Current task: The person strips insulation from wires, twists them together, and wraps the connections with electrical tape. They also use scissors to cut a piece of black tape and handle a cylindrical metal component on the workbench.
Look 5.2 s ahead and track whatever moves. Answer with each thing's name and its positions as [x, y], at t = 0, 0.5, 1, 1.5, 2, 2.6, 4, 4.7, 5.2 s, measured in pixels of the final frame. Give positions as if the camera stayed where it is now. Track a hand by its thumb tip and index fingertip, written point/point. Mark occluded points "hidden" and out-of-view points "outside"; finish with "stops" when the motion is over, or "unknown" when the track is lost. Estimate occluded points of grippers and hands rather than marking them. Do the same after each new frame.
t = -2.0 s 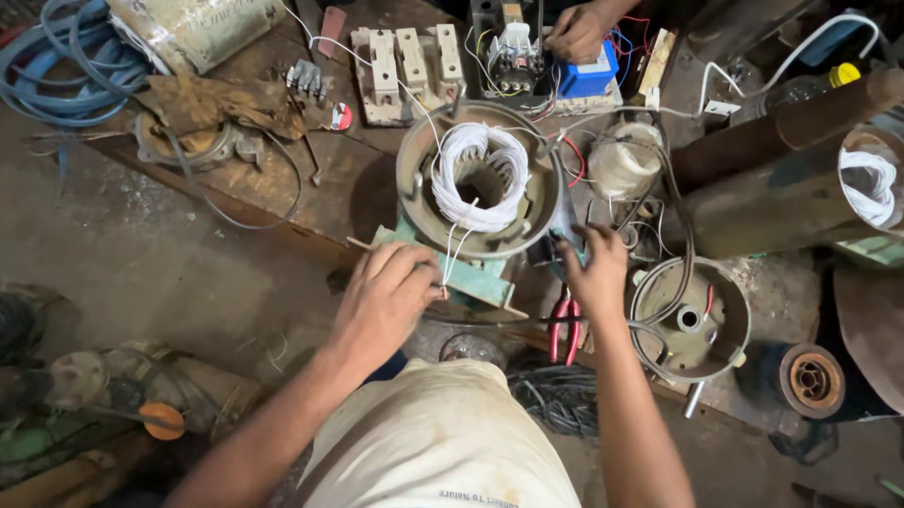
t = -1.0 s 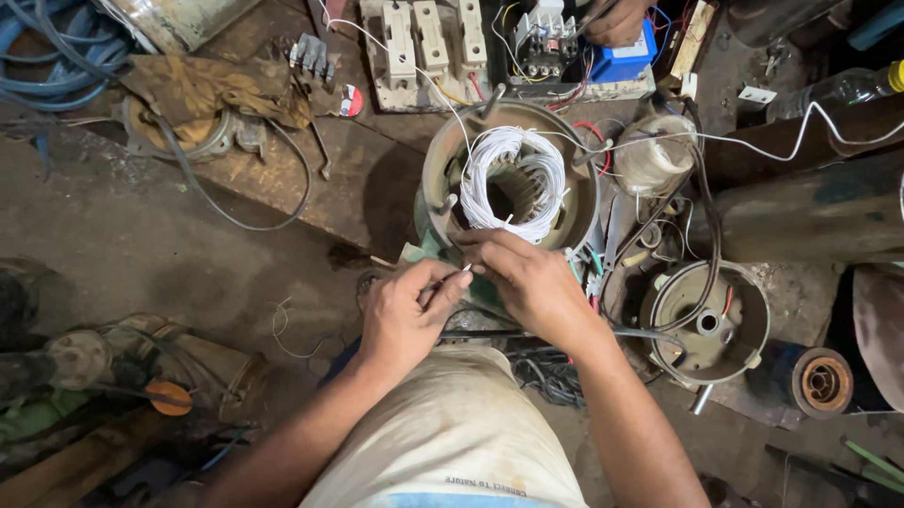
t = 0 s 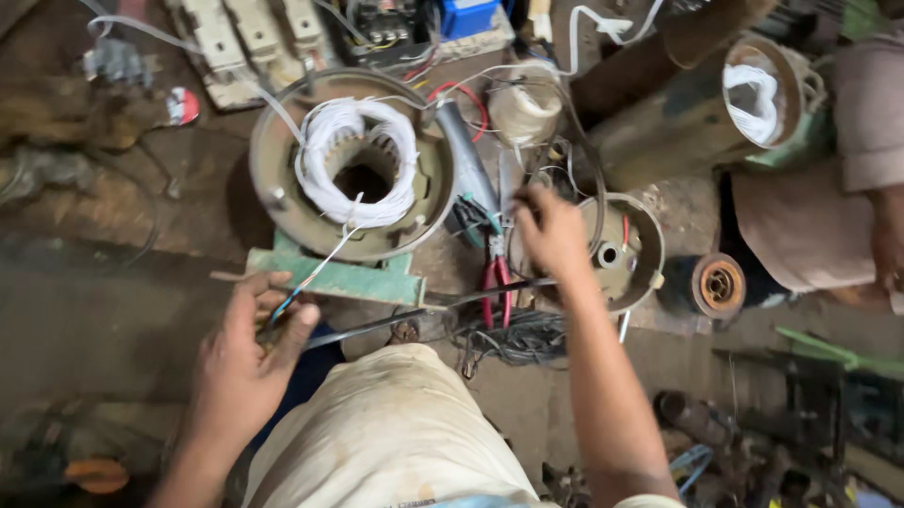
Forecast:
small roll of black electrical tape: hidden hidden [451, 364] [413, 364] [376, 388] [352, 379] [339, 309] [363, 250] [369, 239]
black cable with coloured wire ends: [410, 315] [399, 333] [390, 332] [390, 332] [390, 332] [390, 332] [353, 340] [358, 334] [371, 328]
left hand: [302, 309]/[284, 281] [268, 360]/[243, 346] [430, 399]/[417, 370] [377, 406]/[365, 387] [337, 417]/[320, 393] [312, 405]/[297, 385] [288, 335]/[277, 321] [309, 255]/[306, 266] [301, 258]/[297, 271]
right hand: [515, 205]/[515, 193] [539, 181]/[559, 177] [473, 377]/[473, 358] [405, 399]/[425, 363] [376, 428]/[385, 391] [344, 420]/[366, 380] [366, 323]/[350, 312] [393, 268]/[358, 247] [400, 253]/[358, 226]

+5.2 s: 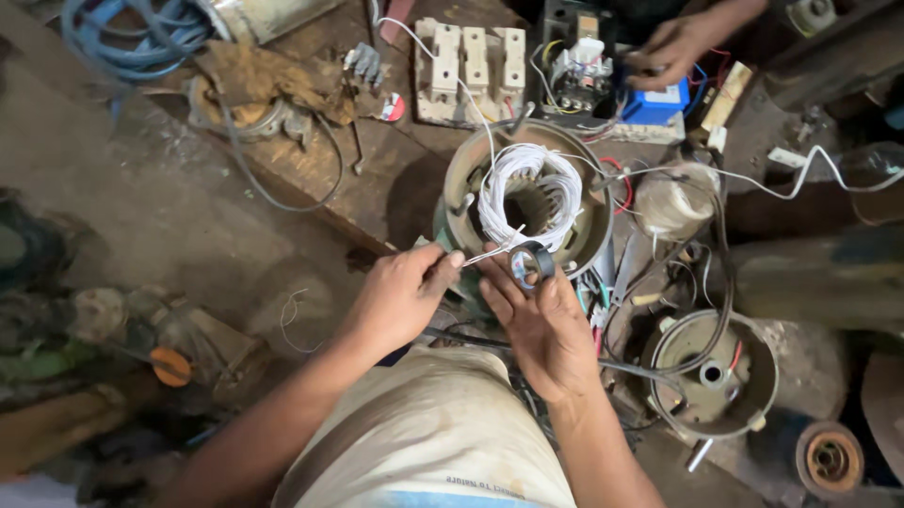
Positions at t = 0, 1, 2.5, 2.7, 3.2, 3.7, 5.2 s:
small roll of black electrical tape: [530, 265] [463, 288] [487, 268] [458, 247] [488, 268] [472, 276] [468, 299]
black cable with coloured wire ends: [480, 341] [564, 355] [488, 338] [465, 338] [482, 337] [550, 353] [572, 360]
left hand: [459, 259]/[446, 268] [445, 276]/[445, 265] [457, 271]/[452, 258] [466, 264]/[438, 274] [459, 268]/[459, 253] [471, 265]/[457, 264] [474, 264]/[460, 245]
right hand: [555, 287]/[521, 251] [474, 301]/[459, 302] [525, 256]/[511, 273] [505, 266]/[483, 248] [523, 256]/[501, 272] [464, 292]/[453, 290] [476, 284]/[455, 289]

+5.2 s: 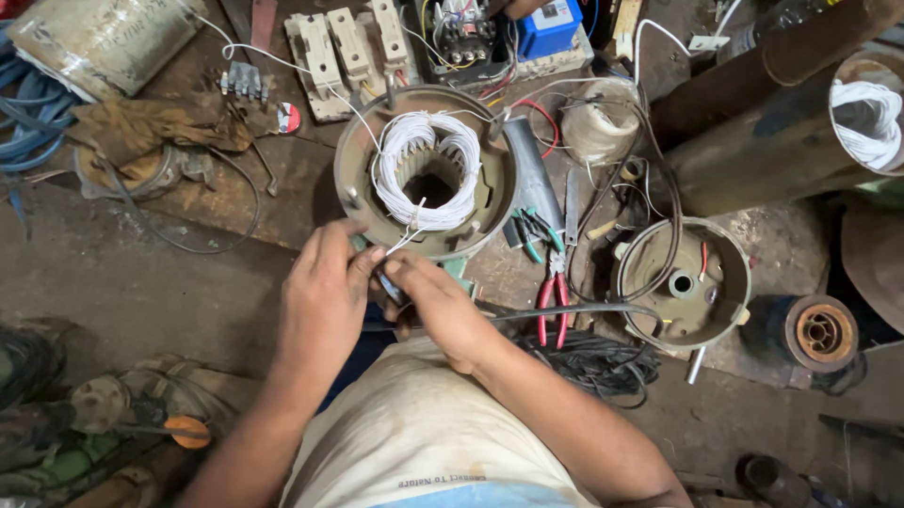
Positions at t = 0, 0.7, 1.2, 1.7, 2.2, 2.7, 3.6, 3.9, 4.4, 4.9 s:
small roll of black electrical tape: [388, 286] [486, 340] [506, 290] [517, 264] stops
wide roll of black rubber tape sheet: [531, 172] [531, 172] [531, 172] [541, 146] [573, 185] [525, 222] [513, 204] stops
black cable with coloured wire ends: [516, 313] [413, 347] [476, 326] [490, 323] [497, 324] [408, 322] [495, 284] [513, 276] [556, 293] [617, 311]
left hand: [377, 250]/[358, 236] [388, 278]/[373, 261] [384, 267]/[375, 264] [383, 273]/[371, 270] [386, 268]/[375, 267] [348, 304]/[337, 271] [241, 239]/[246, 233] [232, 213]/[233, 212] [496, 354]/[504, 336] [620, 229]/[622, 222]
right hand: [392, 268]/[376, 280] [493, 359]/[474, 335] [502, 239]/[515, 219] [549, 168]/[576, 159] [593, 204]/[602, 189] [543, 243]/[559, 228] [549, 291]/[574, 274] [603, 328]/[643, 313] [607, 320]/[633, 315] [604, 318]/[624, 317]

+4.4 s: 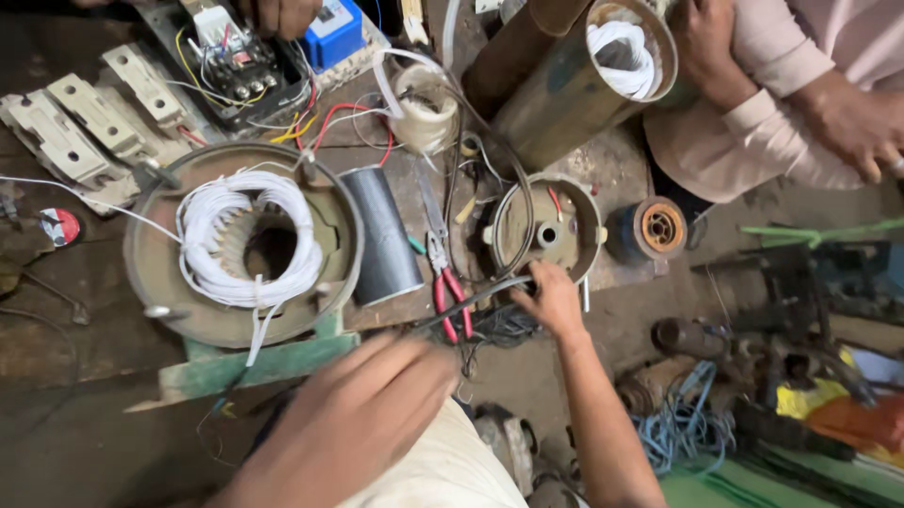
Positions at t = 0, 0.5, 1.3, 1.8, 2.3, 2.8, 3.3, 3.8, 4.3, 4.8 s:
brass-handled scissors: [432, 214] [447, 210] [470, 203] [468, 208] [461, 205] [487, 247] [494, 290] [490, 310] [511, 299] [488, 299]
wide roll of black rubber tape sheet: [379, 236] [379, 236] [379, 236] [379, 236] [379, 236] [379, 236] [379, 236] [381, 227] [465, 230] [463, 223]
black cable with coloured wire ends: [459, 306] [480, 306] [449, 318] [451, 316] [457, 314] [378, 365] stops
left hand: [425, 407]/[426, 388] [493, 209]/[492, 201] [469, 200]/[455, 182] [451, 197]/[450, 182] [447, 198]/[441, 188] [475, 224]/[451, 229] [500, 267]/[473, 268] [399, 221]/[372, 190] [434, 214]/[407, 198] [434, 200]/[420, 200]
right hand: [514, 291]/[533, 277] [511, 290]/[527, 283] [511, 289]/[527, 282] [511, 287]/[525, 278] [511, 286]/[527, 279] [534, 303]/[551, 268] [517, 333]/[522, 311] [509, 362]/[514, 366] [518, 349]/[520, 353] [500, 332]/[510, 348]

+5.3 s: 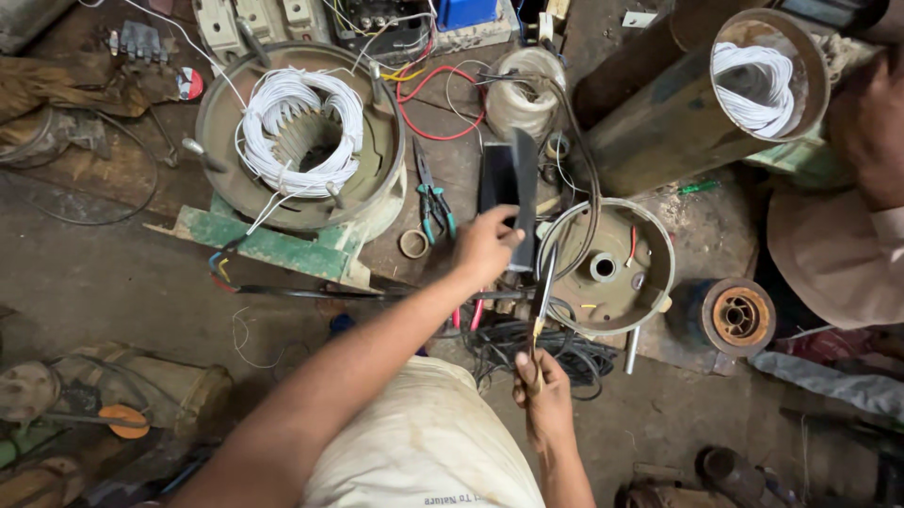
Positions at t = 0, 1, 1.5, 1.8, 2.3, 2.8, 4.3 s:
brass-handled scissors: [540, 313] [515, 350] [502, 317] [501, 306] [502, 308] [500, 292] [506, 242]
wide roll of black rubber tape sheet: [510, 198] [536, 197] [520, 212] [517, 213] [520, 210] [521, 216] [518, 208]
left hand: [523, 235]/[518, 209] [513, 223]/[518, 203] [500, 246]/[504, 226] [497, 244]/[500, 223] [497, 230]/[490, 191] [495, 230]/[490, 193] [498, 160]/[490, 151]
right hand: [520, 357]/[522, 371] [505, 413]/[514, 417] [498, 358]/[483, 372] [497, 348]/[490, 366] [497, 347]/[501, 373] [489, 328]/[497, 349] [494, 275]/[505, 300]

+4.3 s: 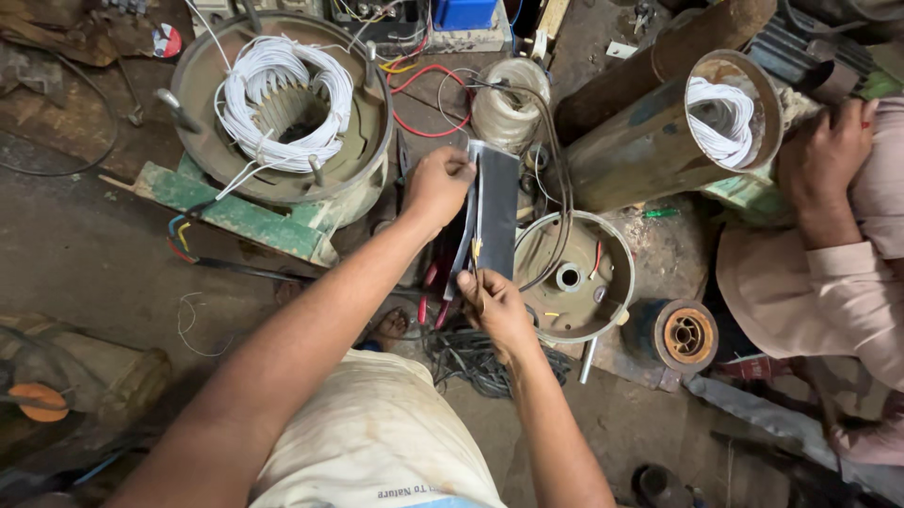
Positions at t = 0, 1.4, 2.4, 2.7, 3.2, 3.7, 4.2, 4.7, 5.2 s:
brass-handled scissors: [476, 243] [492, 288] [450, 275] [433, 248] [424, 235] stops
wide roll of black rubber tape sheet: [492, 212] [479, 228] stops
narrow strip of black tape: [463, 212] [480, 215] [409, 225] [407, 270] [308, 310] [252, 299] [175, 313] [183, 337] [139, 347]
left hand: [477, 162]/[470, 153] [467, 207]/[453, 194] [436, 221]/[437, 224] [422, 289]/[420, 278] [316, 334]/[322, 304] [226, 304]/[228, 303] [168, 312]/[190, 290] [171, 335]/[184, 336] [114, 346]/[114, 328]
right hand: [462, 274]/[469, 301] [471, 331]/[461, 330] [434, 307]/[435, 331] [430, 280]/[426, 268] [350, 331]/[360, 313] [287, 342]/[281, 298] [162, 352]/[173, 319] [183, 354]/[186, 326] [162, 353]/[175, 334]

